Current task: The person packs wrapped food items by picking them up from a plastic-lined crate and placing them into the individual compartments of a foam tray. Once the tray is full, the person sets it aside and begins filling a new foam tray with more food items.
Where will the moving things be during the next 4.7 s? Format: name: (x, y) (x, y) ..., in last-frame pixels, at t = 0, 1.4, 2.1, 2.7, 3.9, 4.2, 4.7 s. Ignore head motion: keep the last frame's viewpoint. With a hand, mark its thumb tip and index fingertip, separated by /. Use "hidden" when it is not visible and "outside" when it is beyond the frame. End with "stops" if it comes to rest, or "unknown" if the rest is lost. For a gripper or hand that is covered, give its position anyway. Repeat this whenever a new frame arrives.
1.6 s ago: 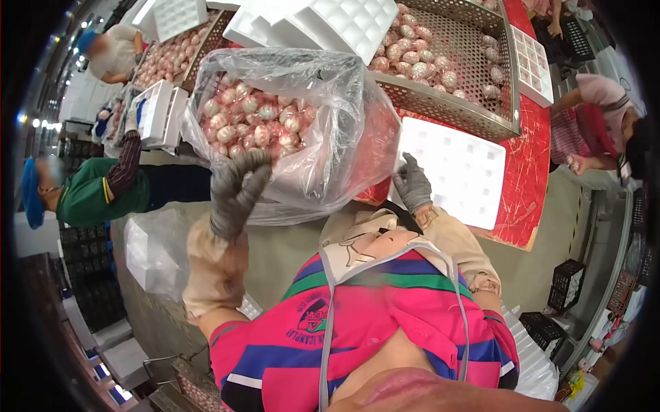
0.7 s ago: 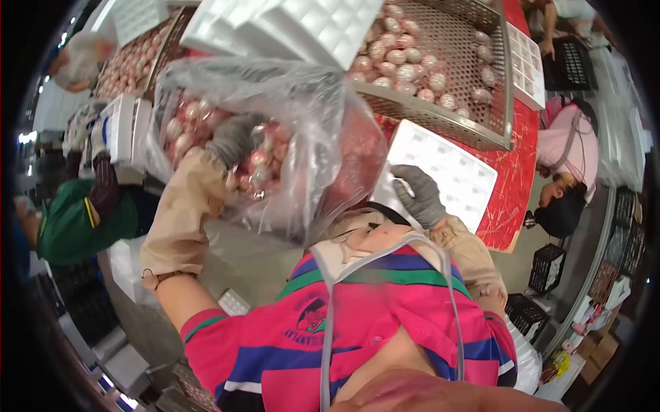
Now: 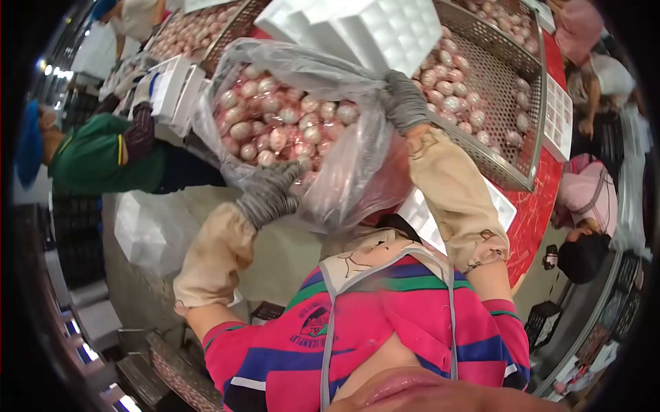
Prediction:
egg in red-printed wrapper: hidden (255, 78) (443, 225) hidden hidden (433, 154) (433, 154)
egg in red-printed wrapper: hidden hidden hidden hidden (275, 86) (407, 181) (456, 178)
left hand: (294, 197)/(303, 167) (241, 74)/(252, 71) (444, 219)/(439, 213) (442, 177)/(443, 163) (289, 88)/(283, 73) (428, 198)/(419, 176) (463, 178)/(454, 164)
right hand: (380, 86)/(386, 74) (411, 171)/(411, 164) (444, 236)/(449, 218) (441, 152)/(443, 150) (423, 166)/(417, 156) (412, 224)/(433, 185) (464, 171)/(454, 175)

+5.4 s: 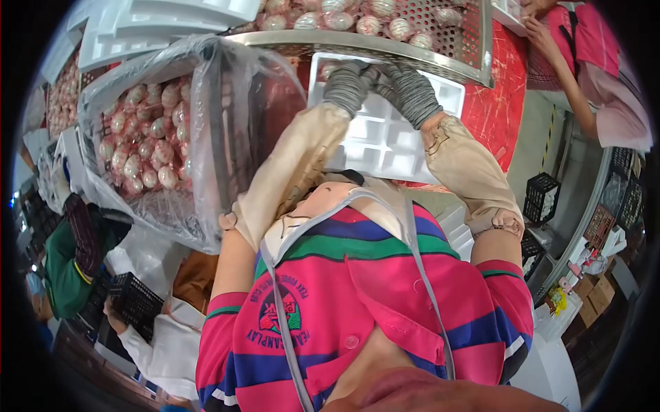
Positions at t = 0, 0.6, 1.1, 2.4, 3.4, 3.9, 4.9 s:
egg in red-printed wrapper: hidden hidden (176, 154) (404, 83) (396, 84) stops
egg in red-printed wrapper: hidden hidden hidden hidden hidden (271, 190) (438, 101)
left hand: (376, 76)/(370, 73) (182, 142)/(172, 120) (170, 216)/(146, 162) (408, 91)/(399, 78) (165, 124)/(159, 114) (292, 208)/(257, 162) (434, 99)/(431, 93)
right hand: (380, 88)/(383, 66) (383, 87)/(379, 76) (373, 115)/(371, 99) (428, 98)/(432, 96) (389, 105)/(401, 109) (369, 168)/(363, 141) (438, 119)/(450, 93)

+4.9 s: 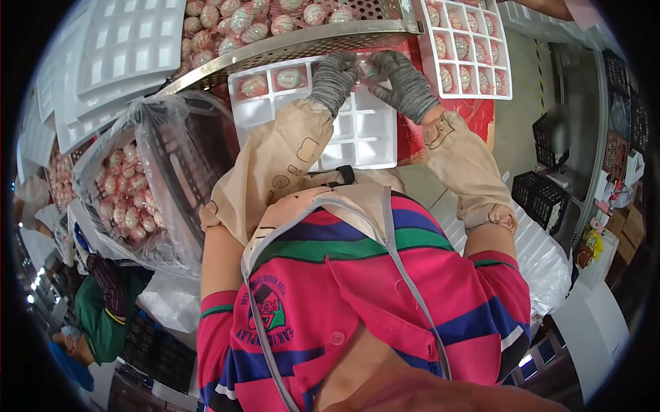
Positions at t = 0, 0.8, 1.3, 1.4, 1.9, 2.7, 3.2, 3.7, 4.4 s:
egg in red-printed wrapper: (365, 68) (371, 65) (366, 68) (363, 69) (349, 74) (314, 87) stops
egg in red-printed wrapper: hidden hidden hidden hidden hidden (220, 177) (244, 115) (239, 126) (230, 128)
left hand: (363, 68)/(360, 63) (371, 76)/(367, 53) (360, 75)/(355, 66) (378, 83)/(373, 74) (109, 175)/(104, 172) (226, 171)/(195, 130) (252, 117)/(249, 112) (238, 116)/(233, 105) (130, 205)/(123, 196)
right hand: (374, 86)/(376, 56) (370, 73)/(374, 57) (380, 70)/(379, 58) (379, 71)/(377, 58) (364, 72)/(355, 62) (254, 161)/(245, 140) (253, 124)/(265, 99) (253, 127)/(242, 114) (242, 125)/(251, 113)

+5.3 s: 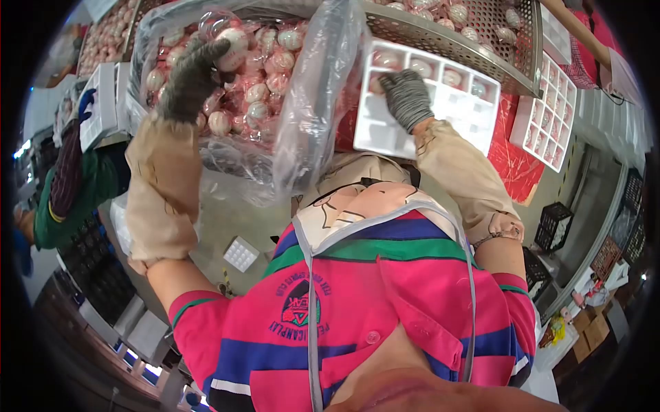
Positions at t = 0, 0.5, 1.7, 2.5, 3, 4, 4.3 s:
egg in red-printed wrapper: (231, 47) (417, 118) (405, 85) stops
egg in red-printed wrapper: hidden hidden hidden hidden hidden (460, 110) (446, 95)
left hand: (226, 44)/(234, 33) (406, 111)/(400, 91) (413, 92)/(396, 85) (241, 53)/(241, 35) (288, 67)/(270, 50) (450, 101)/(442, 97) (443, 105)/(435, 94)
right hand: (388, 90)/(384, 83) (419, 145)/(428, 101) (421, 100)/(415, 83) (418, 88)/(414, 82) (427, 98)/(413, 86) (466, 120)/(468, 101) (453, 106)/(457, 88)

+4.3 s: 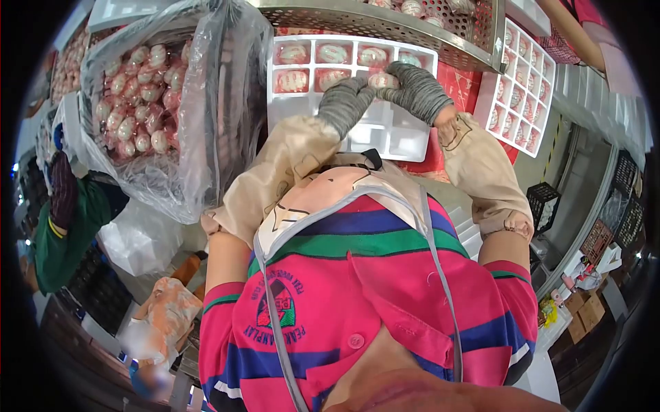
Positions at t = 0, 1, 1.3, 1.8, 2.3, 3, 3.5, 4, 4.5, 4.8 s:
egg in red-printed wrapper: (381, 80) (366, 83) (365, 82) hidden hidden (370, 82) stops
egg in red-printed wrapper: hidden hidden hidden (117, 103) (365, 83) (405, 88) (403, 88) (407, 88) stops
egg in red-printed wrapper: hidden hidden hidden hidden hidden hidden hidden (202, 40) (304, 133) (361, 124)
left hand: (372, 93)/(364, 82) (194, 66)/(182, 62) (194, 67)/(183, 63) (108, 121)/(106, 92) (373, 100)/(364, 67) (290, 130)/(279, 77) (156, 93)/(150, 81) (203, 45)/(199, 38) (314, 145)/(291, 98) (385, 146)/(384, 104)
right hand: (382, 93)/(388, 71) (379, 97)/(370, 81) (366, 104)/(371, 84) (361, 101)/(363, 78) (390, 112)/(385, 67) (404, 99)/(410, 71) (413, 96)/(408, 82) (405, 95)/(401, 78) (344, 160)/(342, 126) (392, 131)/(389, 127)

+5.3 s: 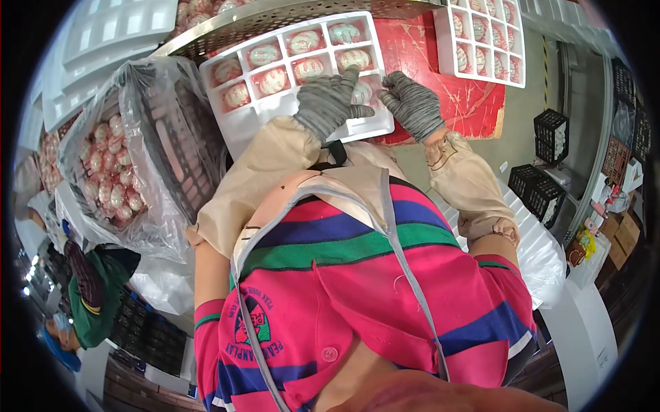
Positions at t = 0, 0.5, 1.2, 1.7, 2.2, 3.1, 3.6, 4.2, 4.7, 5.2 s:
egg in red-printed wrapper: hidden hidden hidden hidden hidden (93, 174) (344, 45) (321, 81) (308, 103) (311, 100)
egg in red-printed wrapper: hidden hidden hidden hidden hidden (94, 219) (224, 140) (231, 154) stops
left hand: (369, 111)/(350, 74) (354, 102)/(348, 83) (360, 109)/(352, 96) (91, 188)/(88, 175) (164, 140)/(171, 133) (77, 231)/(77, 197) (210, 133)/(214, 112) (219, 151)/(220, 134) stops
right hand: (383, 94)/(389, 87) (379, 113)/(383, 97) (378, 98)/(384, 95) (368, 109)/(362, 90) (361, 112)/(352, 86) (320, 102)/(316, 85) (331, 46)/(334, 31) (308, 107)/(307, 103) (315, 110)/(307, 94) (335, 111)/(317, 99)

